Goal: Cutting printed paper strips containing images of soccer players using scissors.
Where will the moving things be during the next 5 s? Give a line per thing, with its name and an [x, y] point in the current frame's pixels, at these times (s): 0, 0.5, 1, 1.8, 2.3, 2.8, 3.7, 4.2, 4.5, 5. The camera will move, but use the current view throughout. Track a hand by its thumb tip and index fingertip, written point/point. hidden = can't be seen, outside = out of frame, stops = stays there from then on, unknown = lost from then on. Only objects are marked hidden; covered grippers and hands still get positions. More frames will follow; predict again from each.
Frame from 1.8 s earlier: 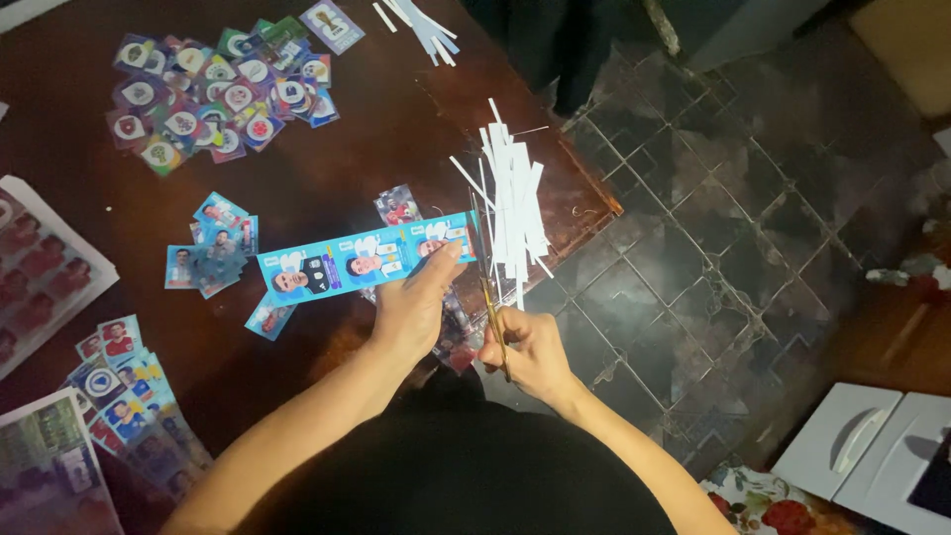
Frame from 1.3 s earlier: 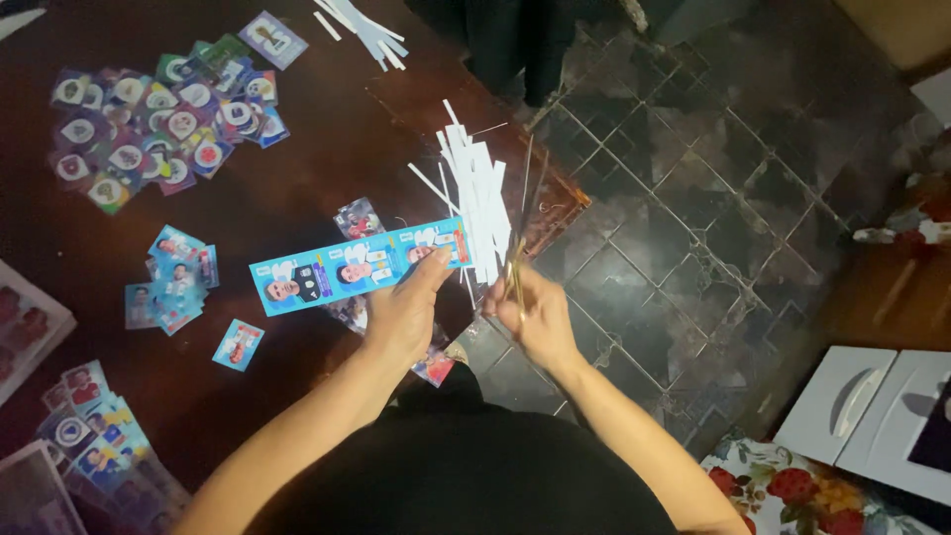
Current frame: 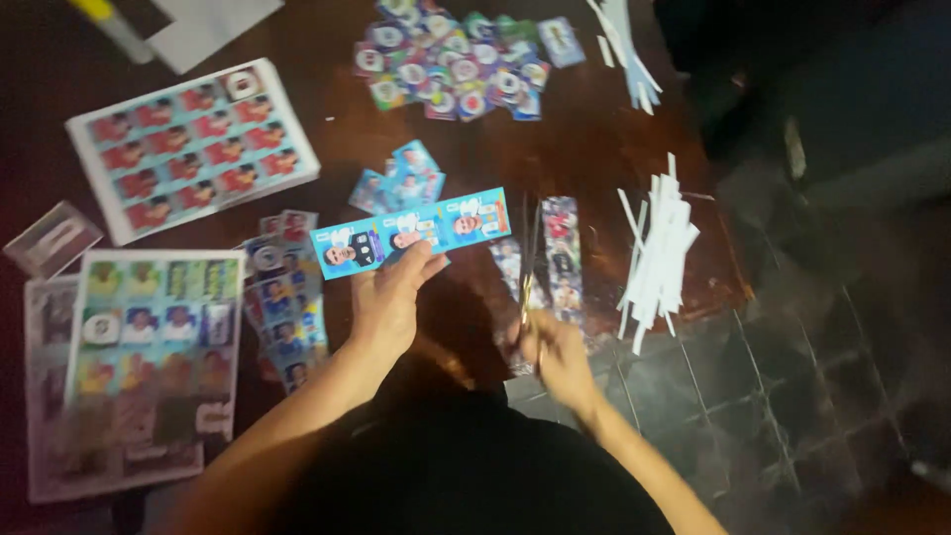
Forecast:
gold-handled scissors: [528, 290] [455, 293] [463, 295] [470, 295] [470, 293] [461, 294] [481, 236] [520, 280] [487, 308] [481, 288]
light blue player sticker strip: [413, 235] [395, 238] [412, 242] [419, 242] [414, 242] [404, 245] [411, 276] [427, 234] [449, 219] [463, 225]
left hand: [421, 247]/[415, 232] [409, 254]/[404, 238] [423, 258]/[414, 243] [431, 257]/[423, 241] [425, 256]/[420, 239] [417, 261]/[412, 244] [441, 292]/[438, 275] [406, 248]/[407, 232] [426, 240]/[427, 228] [438, 241]/[441, 231]
right hand: [517, 341]/[514, 341] [466, 358]/[461, 350] [465, 361]/[468, 352] [471, 361]/[477, 354] [469, 357]/[474, 355] [457, 352]/[464, 359] [460, 291]/[464, 299] [503, 337]/[504, 328] [489, 384]/[495, 363] [489, 359]/[486, 353]

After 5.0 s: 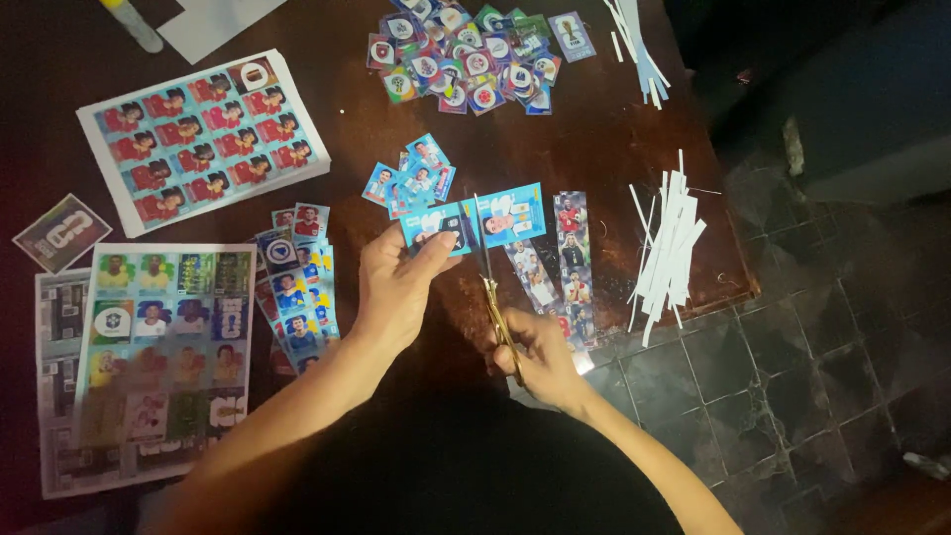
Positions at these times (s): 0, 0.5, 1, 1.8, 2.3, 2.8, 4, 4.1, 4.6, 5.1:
gold-handled scissors: [489, 285] [491, 286] [489, 288] [464, 287] [452, 298] [462, 312] [533, 315] [545, 310] [675, 318] [717, 318]
light blue player sticker strip: [473, 221] [475, 222] [473, 224] [418, 244] [408, 232] stops
light blue white-shirt player sticker: hidden hidden hidden [475, 224] [455, 238] [449, 224] [462, 184] [492, 203] [666, 247] [713, 256]
left hand: [447, 238]/[450, 227] [450, 240]/[453, 228] [449, 241]/[451, 228] [410, 242]/[415, 231] [402, 251]/[442, 220] [404, 251]/[437, 222] [463, 205]/[460, 179] [502, 224]/[502, 205] [673, 261]/[673, 247] [721, 269]/[722, 257]
right hand: [498, 356]/[493, 350] [499, 356]/[497, 349] [496, 358]/[498, 351] [465, 343]/[472, 348] [459, 353]/[471, 363] [471, 370]/[488, 376] [522, 366]/[529, 369] [534, 366]/[536, 366] [662, 368]/[649, 367] [713, 368]/[686, 367]

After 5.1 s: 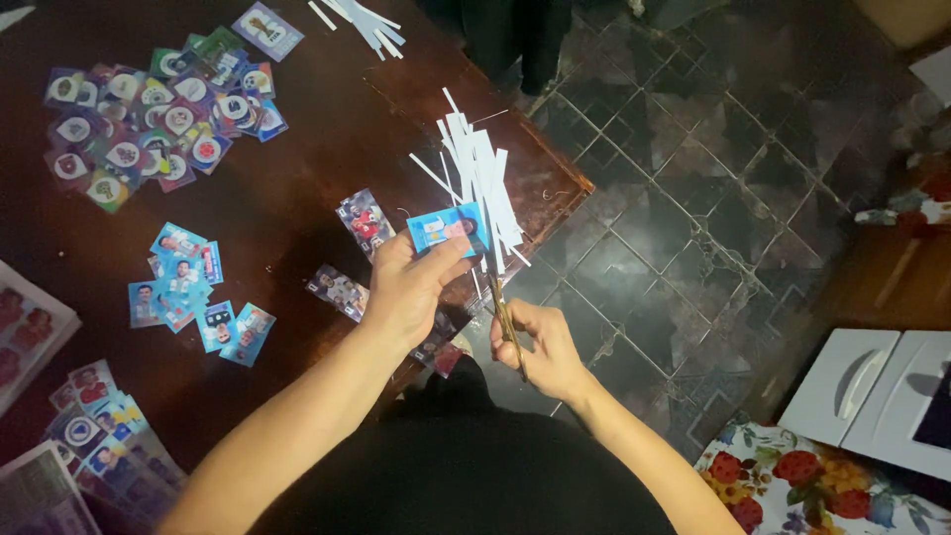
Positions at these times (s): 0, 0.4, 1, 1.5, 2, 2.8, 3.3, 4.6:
gold-handled scissors: [495, 285] [495, 284] [494, 281] [517, 271] [525, 281] [488, 312] [482, 314] [536, 318]
light blue player sticker strip: [217, 325] [217, 325] [217, 325] [217, 325] [267, 348] [343, 383] [404, 442] hidden
light blue player sticker with orange label: [248, 334] [248, 334] [248, 334] [248, 334] [248, 334] [362, 402] [386, 427] hidden
light blue white-shirt player sticker: [447, 232] [445, 233] [442, 231] [454, 229] [200, 333] hidden hidden hidden
left hand: [460, 242]/[462, 225] [459, 242]/[462, 228] [456, 240]/[462, 225] [466, 239]/[471, 225] [215, 340]/[193, 316] [384, 454]/[347, 399] [385, 460]/[392, 434] [379, 356]/[368, 329]
right hand: [495, 350]/[503, 343] [496, 352]/[504, 343] [490, 342]/[502, 344] [502, 330]/[513, 336] [525, 322]/[526, 329] [490, 359]/[496, 363] [484, 366]/[490, 366] [514, 365]/[527, 362]

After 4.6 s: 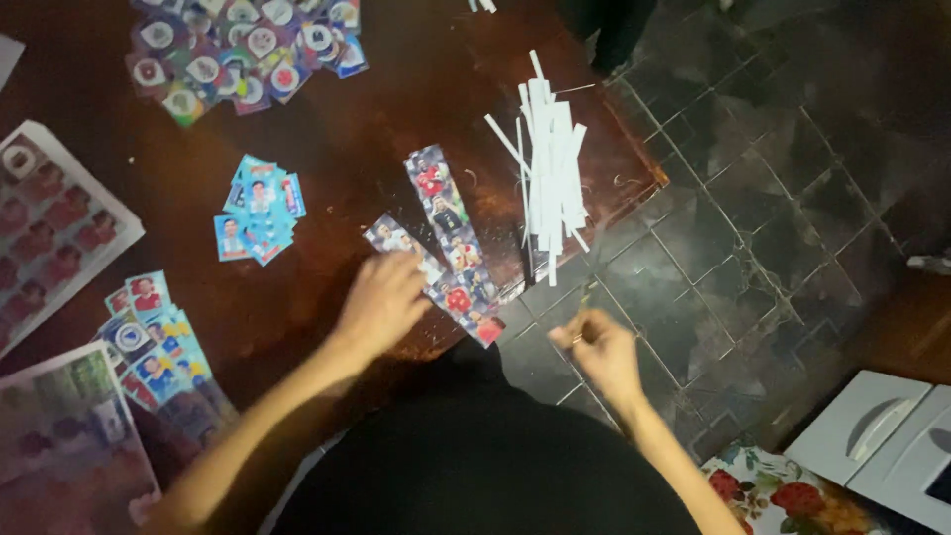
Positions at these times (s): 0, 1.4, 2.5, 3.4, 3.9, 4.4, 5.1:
gold-handled scissors: [588, 291] [476, 223] [341, 306] stops
dark player photo strip: [434, 281] [186, 317] [213, 305] [231, 303] [224, 308] [228, 308] [222, 313]
left hand: [429, 297]/[424, 268] [248, 300]/[255, 287] [263, 281]/[257, 263] [277, 281]/[280, 269] [271, 287]/[267, 271] stops
right hand: [557, 333]/[570, 333] [452, 283]/[498, 244] [359, 377]/[376, 360] [346, 379]/[372, 346] [345, 377]/[372, 349] [347, 379]/[374, 351] [355, 375]/[377, 355]

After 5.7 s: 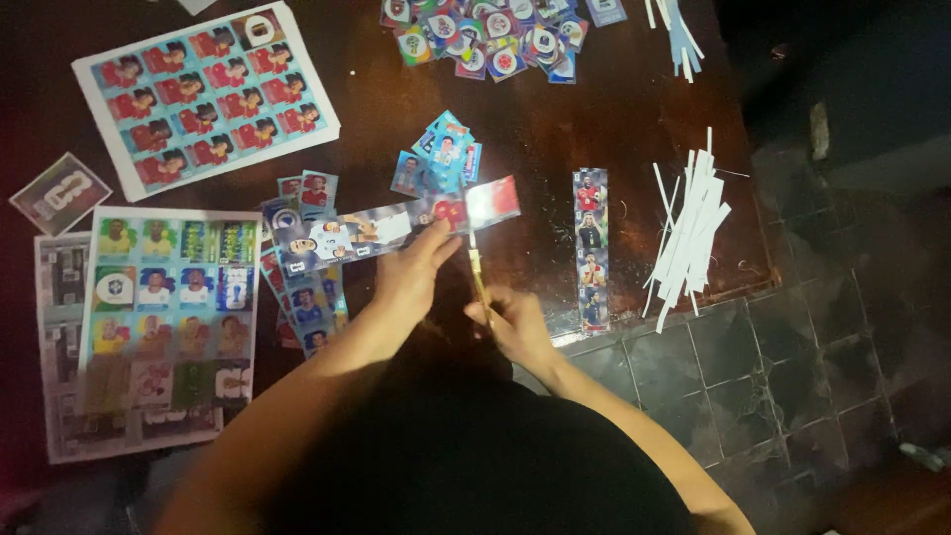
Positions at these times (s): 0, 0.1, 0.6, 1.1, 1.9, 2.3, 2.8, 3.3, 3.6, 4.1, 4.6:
gold-handled scissors: [474, 257] [463, 260] [494, 240] [529, 267] [509, 264] [509, 260] [508, 262] [505, 262] [504, 260] [497, 261] [491, 252]
dark player photo strip: [395, 229] [364, 236] [384, 283] [388, 219] [462, 215] [465, 214] [462, 215] [461, 216] [458, 217] [444, 222] [404, 279]
red-shirt player sticker: [492, 201] [482, 213] stops
left hand: [443, 225]/[440, 212] [425, 228]/[423, 215] [448, 286]/[454, 278] [416, 225]/[417, 213] [481, 225]/[470, 213] [482, 224]/[474, 214] [480, 226]/[473, 215] [478, 226]/[472, 214] [476, 225]/[471, 211] [473, 230]/[468, 218] [442, 288]/[438, 281]
right hand: [468, 307]/[473, 314] [460, 304]/[466, 314] [471, 288]/[472, 292] [516, 315]/[516, 308] [513, 331]/[500, 320] [512, 328]/[502, 319] [511, 330]/[503, 319] [503, 330]/[504, 323] [497, 326]/[503, 325] [484, 318]/[491, 322] [473, 307]/[475, 309]

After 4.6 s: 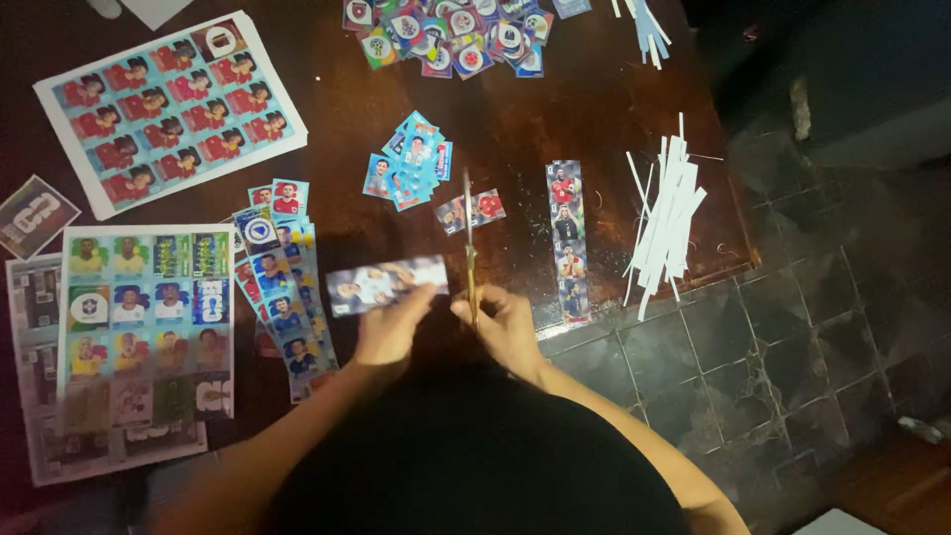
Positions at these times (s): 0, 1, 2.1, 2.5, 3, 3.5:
gold-handled scissors: [471, 253] [481, 277] [483, 270] [484, 271] [484, 270] [473, 270]
dark player photo strip: [386, 285] [453, 208] [471, 211] [473, 212] [470, 213] [457, 216]
left hand: [425, 292]/[421, 285] [430, 234]/[433, 222] [446, 237]/[448, 229] [449, 240]/[449, 231] [446, 239]/[448, 232] [436, 240]/[440, 233]
right hand: [456, 309]/[458, 310] [482, 343]/[481, 331] [486, 338]/[485, 327] [487, 340]/[486, 329] [483, 339]/[486, 332] [471, 332]/[476, 333]

